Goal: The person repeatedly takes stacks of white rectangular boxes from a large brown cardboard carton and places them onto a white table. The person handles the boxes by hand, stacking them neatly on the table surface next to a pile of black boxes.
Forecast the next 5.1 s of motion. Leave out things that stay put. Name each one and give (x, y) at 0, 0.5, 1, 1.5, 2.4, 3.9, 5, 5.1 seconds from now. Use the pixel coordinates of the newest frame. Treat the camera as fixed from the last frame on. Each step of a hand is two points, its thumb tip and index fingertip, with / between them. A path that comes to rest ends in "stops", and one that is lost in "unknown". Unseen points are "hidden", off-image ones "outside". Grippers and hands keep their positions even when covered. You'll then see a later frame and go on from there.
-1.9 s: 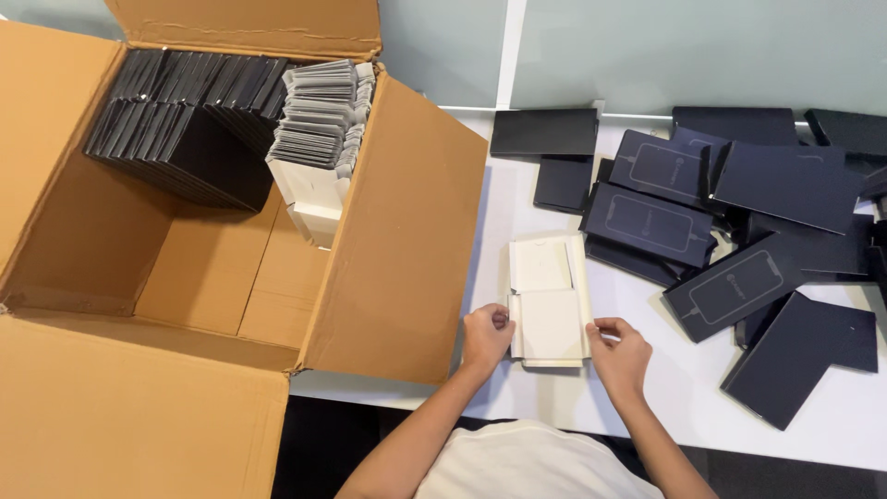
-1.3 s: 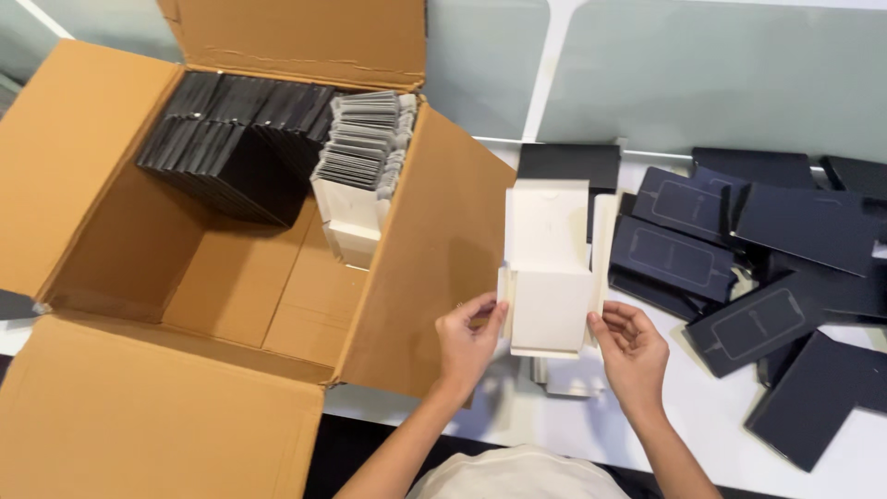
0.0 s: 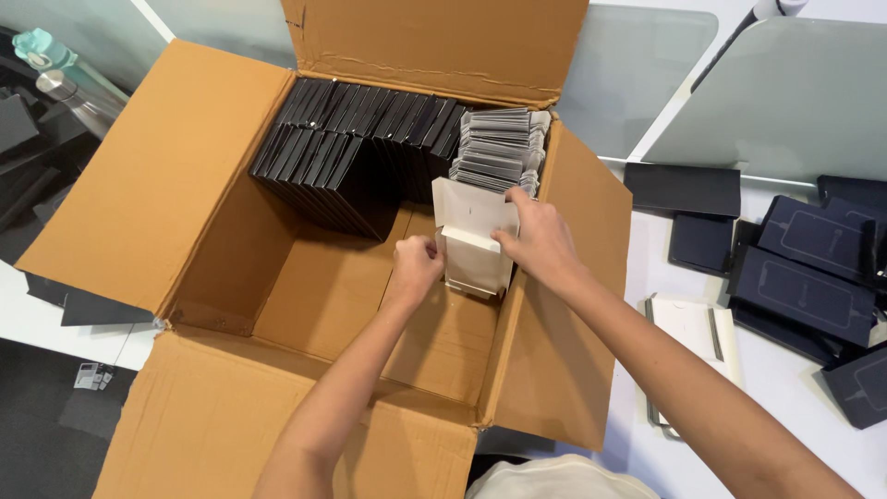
white flat cardboard insert: (692, 353) (692, 353) (692, 353) (692, 353) (692, 353) (719, 305) (472, 235) (470, 236)
left hand: (445, 239)/(438, 251) (439, 262)/(431, 263) (473, 244)/(460, 250) (480, 244)/(417, 252) (666, 366)/(662, 359) (686, 337)/(675, 330) (435, 250)/(428, 248) (437, 247)/(428, 248)
right hand: (495, 234)/(509, 199) (498, 238)/(505, 205) (498, 236)/(508, 196) (534, 251)/(544, 230) (736, 385)/(744, 377) (779, 340)/(787, 326) (499, 224)/(508, 198) (500, 223)/(508, 202)

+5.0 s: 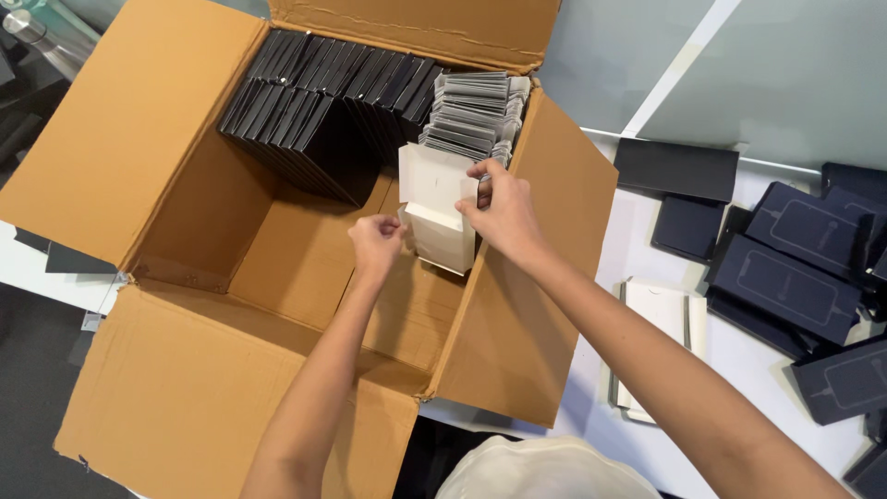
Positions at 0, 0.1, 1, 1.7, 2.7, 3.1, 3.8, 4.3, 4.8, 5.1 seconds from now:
white flat cardboard insert: (663, 333) (663, 333) (663, 333) (663, 333) (658, 355) (657, 357) (707, 313) (471, 165) (424, 224) (424, 218)
left hand: (404, 226)/(397, 223) (406, 223)/(398, 224) (434, 214)/(399, 237) (452, 223)/(384, 212) (620, 356)/(614, 350) (616, 357)/(615, 356) (671, 328)/(661, 326) (411, 180)/(395, 153) (393, 222)/(388, 221) (420, 219)/(398, 219)
right hand: (460, 203)/(472, 175) (461, 201)/(471, 179) (461, 203)/(476, 186) (503, 238)/(507, 230) (692, 388)/(703, 377) (694, 387)/(702, 387) (756, 342)/(764, 345) (520, 226)/(537, 196) (441, 213)/(447, 169) (450, 206)/(457, 184)

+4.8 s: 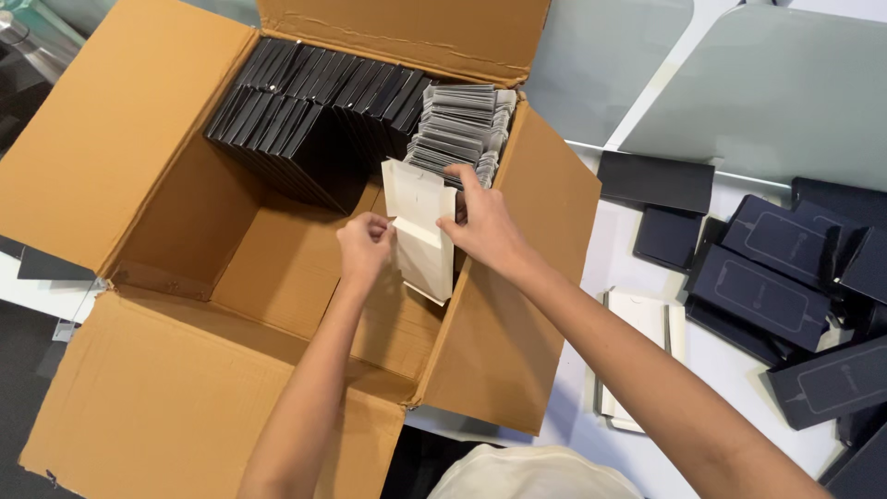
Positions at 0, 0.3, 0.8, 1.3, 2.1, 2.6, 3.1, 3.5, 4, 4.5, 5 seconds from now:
white flat cardboard insert: (646, 340) (646, 340) (646, 340) (646, 340) (641, 355) (645, 355) (697, 293) (537, 196) (400, 197) (419, 214) (430, 224)
left hand: (390, 228)/(386, 226) (416, 225)/(395, 225) (448, 227)/(383, 223) (466, 228)/(404, 195) (607, 372)/(600, 361) (611, 372)/(609, 371) (640, 318)/(632, 306) (456, 218)/(449, 200) (351, 217)/(344, 205) (413, 210)/(425, 231) (429, 224)/(402, 226)
right hand: (440, 219)/(446, 177) (448, 213)/(455, 192) (478, 225)/(486, 208) (642, 314)/(650, 301) (673, 390)/(684, 390) (687, 389)/(690, 391) (719, 341)/(735, 316) (581, 252)/(585, 222) (442, 204)/(455, 189) (450, 220)/(456, 191) (463, 216)/(471, 183)

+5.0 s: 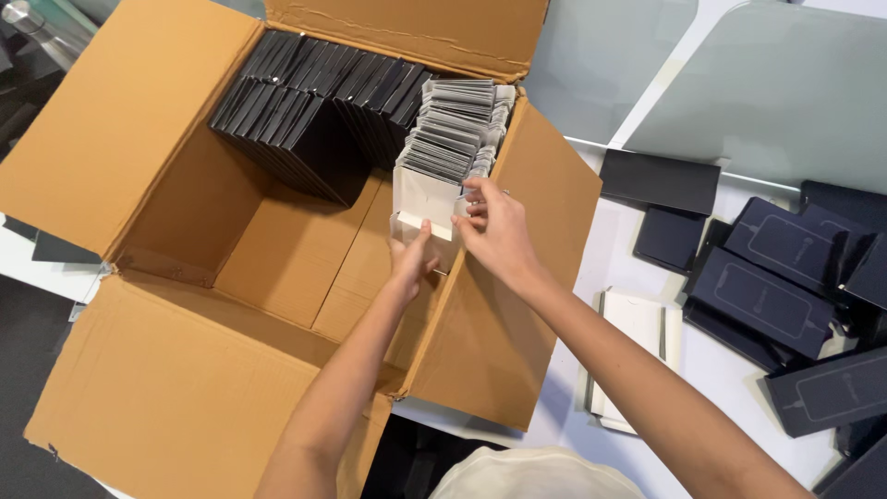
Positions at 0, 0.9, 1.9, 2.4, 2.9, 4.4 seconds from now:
white flat cardboard insert: (639, 344) (639, 344) (642, 361) (644, 360) (641, 361) (419, 189)
left hand: (428, 223)/(402, 224) (630, 355)/(626, 349) (595, 372)/(597, 361) (606, 387)/(606, 384) (603, 379)/(597, 377) (375, 198)/(367, 185)
right hand: (457, 216)/(466, 183) (673, 372)/(690, 364) (685, 394)/(685, 392) (680, 398)/(677, 388) (673, 391)/(678, 388) (449, 229)/(463, 196)

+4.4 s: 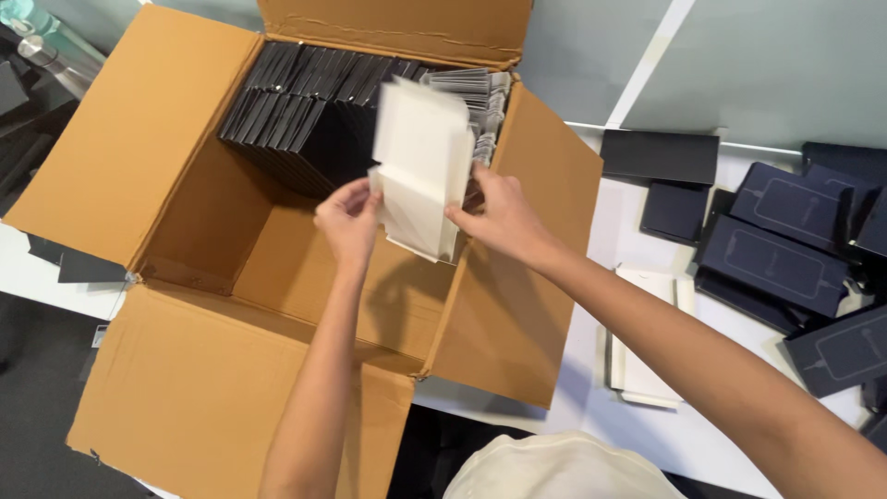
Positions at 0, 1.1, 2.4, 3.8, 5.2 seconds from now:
white flat cardboard insert: (419, 176) (424, 216) (421, 215) (421, 215) hidden
white flat cardboard insert: (650, 333) (650, 333) (650, 333) (642, 335) (424, 157)
left hand: (378, 189)/(370, 177) (417, 221)/(397, 222) (616, 321)/(615, 313) (609, 342)/(601, 346) (359, 171)/(358, 168)
right hand: (449, 210)/(460, 178) (439, 198)/(447, 177) (681, 358)/(690, 349) (675, 360)/(683, 361) (450, 190)/(469, 153)

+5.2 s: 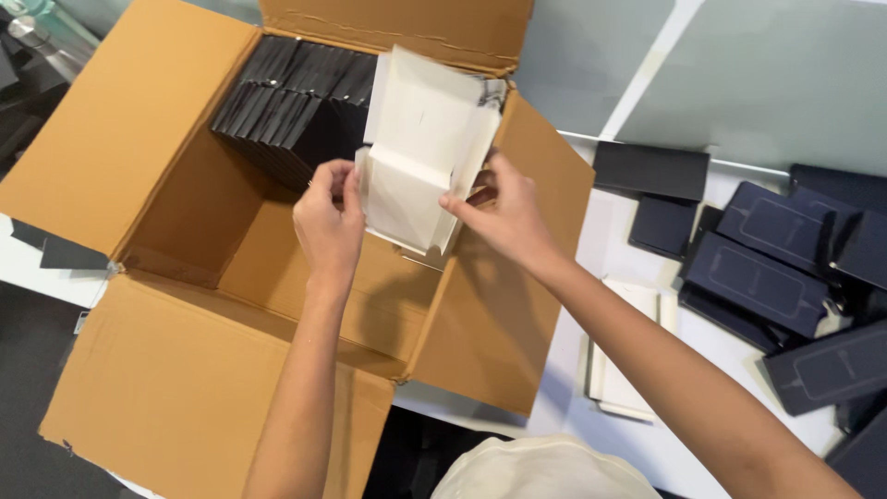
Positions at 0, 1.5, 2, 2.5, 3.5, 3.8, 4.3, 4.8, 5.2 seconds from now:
white flat cardboard insert: (420, 162) (414, 214) (417, 216) (422, 219) (409, 215) stops
left hand: (354, 174)/(352, 171) (433, 230)/(404, 230) (434, 221)/(418, 230) (439, 222)/(400, 237) (597, 331)/(594, 314) (591, 375)/(576, 338) (597, 389)/(583, 339) (599, 390)/(585, 339) (600, 356)/(579, 323)
right hand: (445, 197)/(466, 160) (433, 188)/(445, 174) (450, 193)/(455, 184) (467, 219)/(471, 209) (662, 368)/(670, 352) (646, 388)/(669, 363) (630, 391)/(669, 361) (660, 367)/(667, 367) (684, 352)/(689, 355)

